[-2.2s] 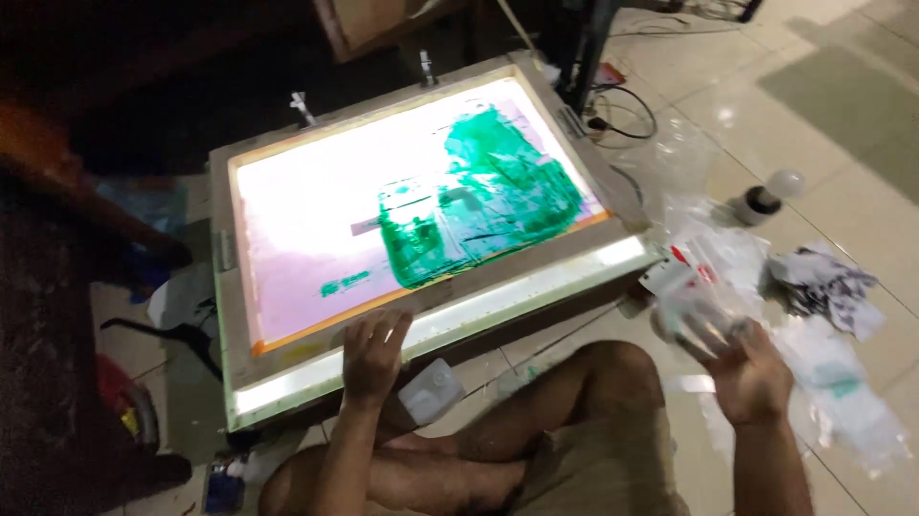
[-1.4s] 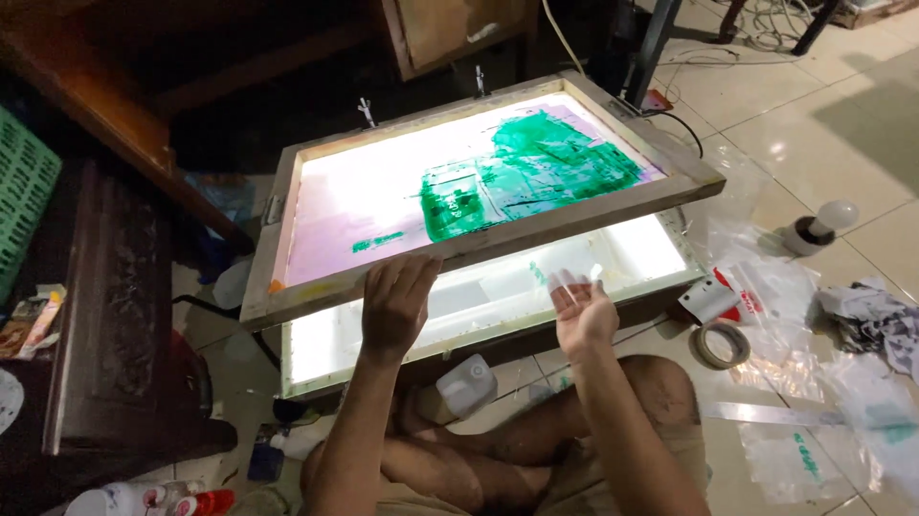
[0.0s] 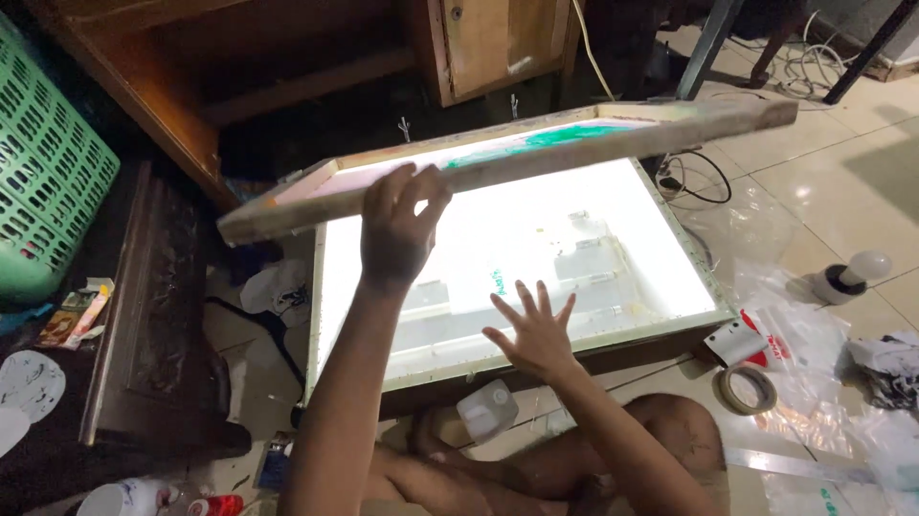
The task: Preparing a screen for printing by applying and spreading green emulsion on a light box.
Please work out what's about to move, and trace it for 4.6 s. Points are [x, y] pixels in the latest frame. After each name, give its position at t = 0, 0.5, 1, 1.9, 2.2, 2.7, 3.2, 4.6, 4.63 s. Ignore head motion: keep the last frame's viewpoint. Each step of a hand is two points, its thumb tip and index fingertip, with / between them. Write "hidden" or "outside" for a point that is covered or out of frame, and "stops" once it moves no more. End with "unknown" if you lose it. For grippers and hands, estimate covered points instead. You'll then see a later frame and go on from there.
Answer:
wooden screen printing frame: [495, 155] [489, 91] [481, 75] [476, 74] [477, 74] [486, 75] [485, 73] [505, 225] [506, 227]
clear plastic bag with green logo: [500, 287] [492, 264] [492, 261] [492, 263] [492, 262] [491, 262] [490, 262] hidden hidden
left hand: [442, 188]/[449, 187] [414, 79]/[425, 78] [386, 52]/[416, 40] [388, 54]/[418, 38] [383, 60]/[415, 41] [388, 60]/[416, 43] [384, 65]/[416, 49] [473, 323]/[470, 331] [473, 325]/[470, 331]
right hand: [481, 329]/[492, 299] [470, 302]/[482, 279] [474, 309]/[482, 274] [475, 310]/[486, 277] [474, 310]/[486, 276] [473, 312]/[486, 272] [472, 313]/[488, 272] [541, 338]/[578, 305] [541, 339]/[576, 306]

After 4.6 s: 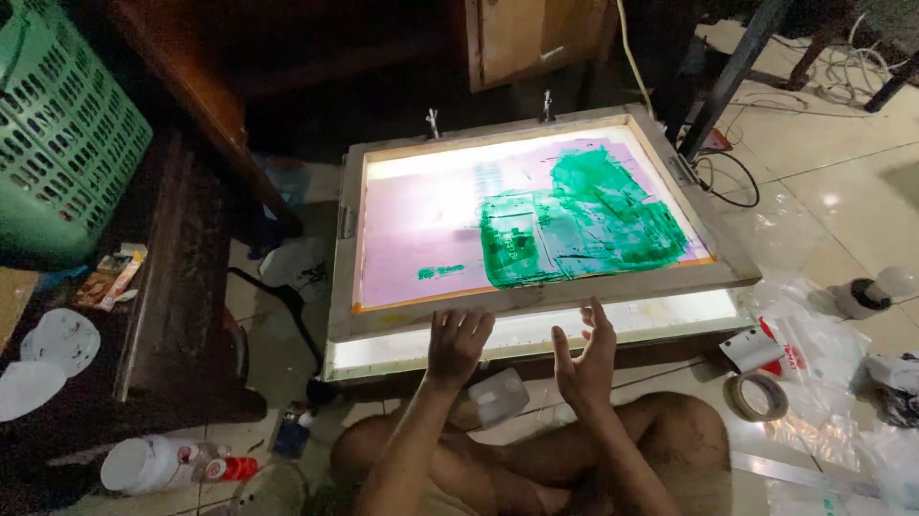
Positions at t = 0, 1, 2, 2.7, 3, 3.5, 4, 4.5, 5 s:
cup of dark green ink: [320, 393] [320, 393] [322, 388] [355, 356] [490, 330] [542, 329] [532, 331] stops
small plastic spoon: hidden hidden [303, 374] [328, 331] [478, 300] [499, 305] [521, 310] [544, 315] [536, 318]
left hand: [489, 313]/[486, 319] [398, 377]/[398, 386] [345, 390]/[287, 388] [385, 369]/[310, 336] [513, 355]/[454, 297] [561, 352]/[511, 292] [553, 357]/[502, 298] [552, 350]/[502, 302] [540, 356]/[494, 302]
right hand: [555, 332]/[593, 302] [558, 335]/[577, 315] [553, 352]/[557, 331] [529, 351]/[528, 331] [500, 321]/[505, 288] [556, 313]/[553, 308] [564, 343]/[549, 344] [561, 321]/[549, 313] [555, 331]/[538, 329]

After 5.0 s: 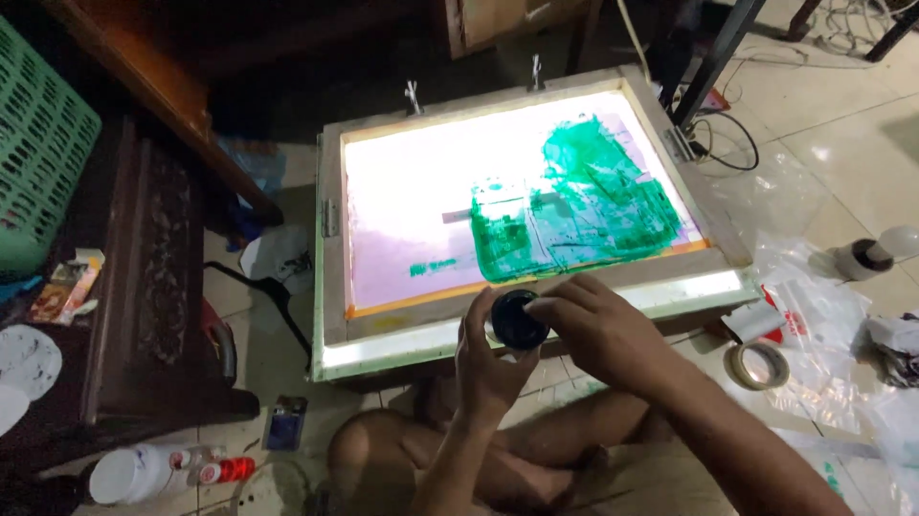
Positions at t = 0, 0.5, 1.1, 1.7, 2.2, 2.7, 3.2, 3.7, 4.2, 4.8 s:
cup of dark green ink: [518, 321] [516, 320] [513, 316] [502, 283] [459, 196] [446, 187] [428, 193] [441, 208] [439, 210] [440, 218]
small plastic spoon: [528, 307] [526, 315] [534, 302] [520, 272] [493, 170] [492, 162] [510, 196] [526, 198] [524, 194] [520, 193]
left hand: [534, 342]/[484, 289] [533, 343]/[480, 288] [529, 341]/[485, 285] [518, 312]/[471, 255] [471, 218]/[432, 165] [463, 209]/[416, 165] [445, 213]/[399, 170] [459, 226]/[410, 184] [458, 228]/[407, 184] [459, 236]/[411, 190]
right hand: [549, 320]/[530, 319] [549, 316]/[530, 316] [557, 288]/[547, 287] [540, 266]/[530, 265] [522, 150]/[512, 151] [527, 153]/[519, 154] [539, 183]/[534, 186] [562, 187]/[553, 185] [549, 182]/[540, 185] [553, 182]/[544, 182]

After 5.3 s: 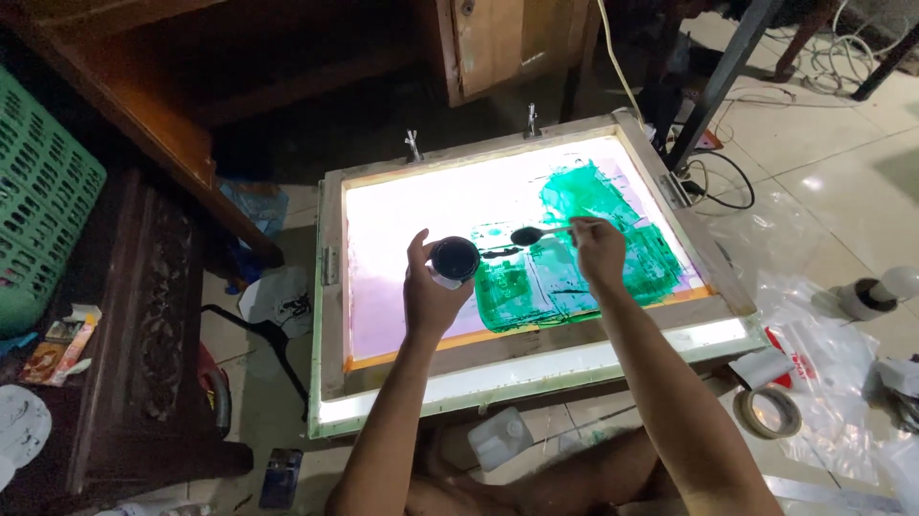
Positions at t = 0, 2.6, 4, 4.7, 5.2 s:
cup of dark green ink: [454, 262] [227, 444] [259, 439] stops
small plastic spoon: [546, 232] [246, 409] [257, 412] [252, 411] [249, 409]
small metal squeegee: [760, 367] [682, 218] [498, 232] [498, 235] [490, 240]
left hand: [469, 282]/[424, 234] [273, 440]/[173, 450] [288, 432]/[228, 444] [278, 453]/[225, 460] [531, 390]/[517, 353]
right hand: [577, 223]/[570, 224] [712, 246]/[718, 249] [512, 242]/[500, 220] [512, 245]/[503, 224] [505, 245]/[492, 225]

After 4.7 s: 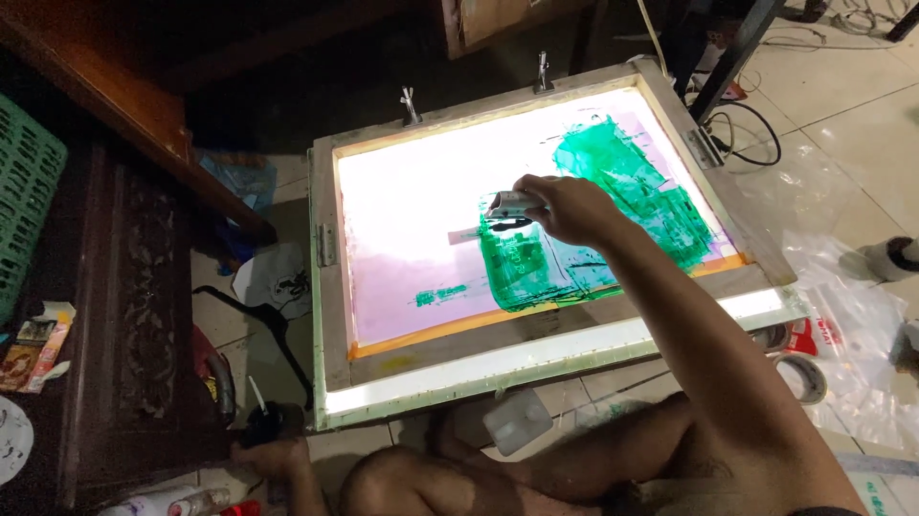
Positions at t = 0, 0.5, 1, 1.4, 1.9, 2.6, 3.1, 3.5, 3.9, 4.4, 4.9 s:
small metal squeegee: [514, 205] [504, 210] [500, 211] [500, 222] [503, 221] [509, 207] [500, 202] [499, 202] [502, 220] [500, 222] [511, 268]
left hand: [289, 436]/[234, 446] [554, 372]/[539, 334] [560, 371]/[537, 333] [547, 364]/[534, 342] [554, 369]/[537, 340] [552, 365]/[538, 342] stops
right hand: [529, 215]/[518, 192] [520, 215]/[505, 193] [515, 217]/[502, 201] [521, 228]/[512, 218] [524, 227]/[517, 219] [526, 217]/[519, 204] [517, 213]/[508, 199] [520, 212]/[509, 199] [522, 222]/[512, 209] [515, 229]/[512, 219] [528, 272]/[530, 271]

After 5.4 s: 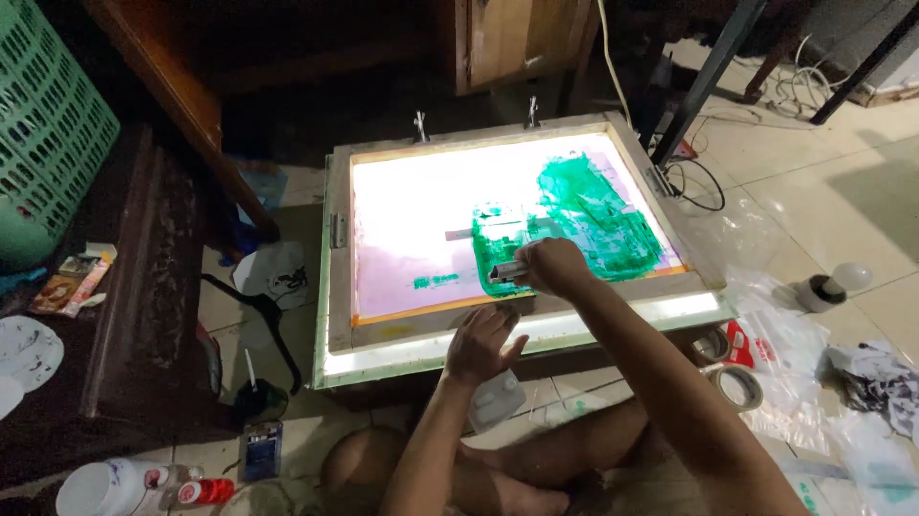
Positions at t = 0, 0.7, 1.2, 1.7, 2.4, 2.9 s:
wooden screen printing frame: [507, 224] [507, 224] [509, 222] [520, 209] [525, 183] [530, 134]
small metal squeegee: [510, 271] [590, 268] [586, 273] [587, 246] [629, 182] [633, 82]
left hand: [527, 336]/[517, 318] [513, 325]/[513, 316] [519, 317]/[516, 316] [552, 269]/[563, 259] [566, 220]/[602, 173] [563, 132]/[608, 77]
right hand: [515, 280]/[525, 273] [589, 269]/[632, 253] [584, 291]/[603, 272] [609, 283]/[602, 240] [573, 292]/[577, 285] [542, 266]/[552, 264]

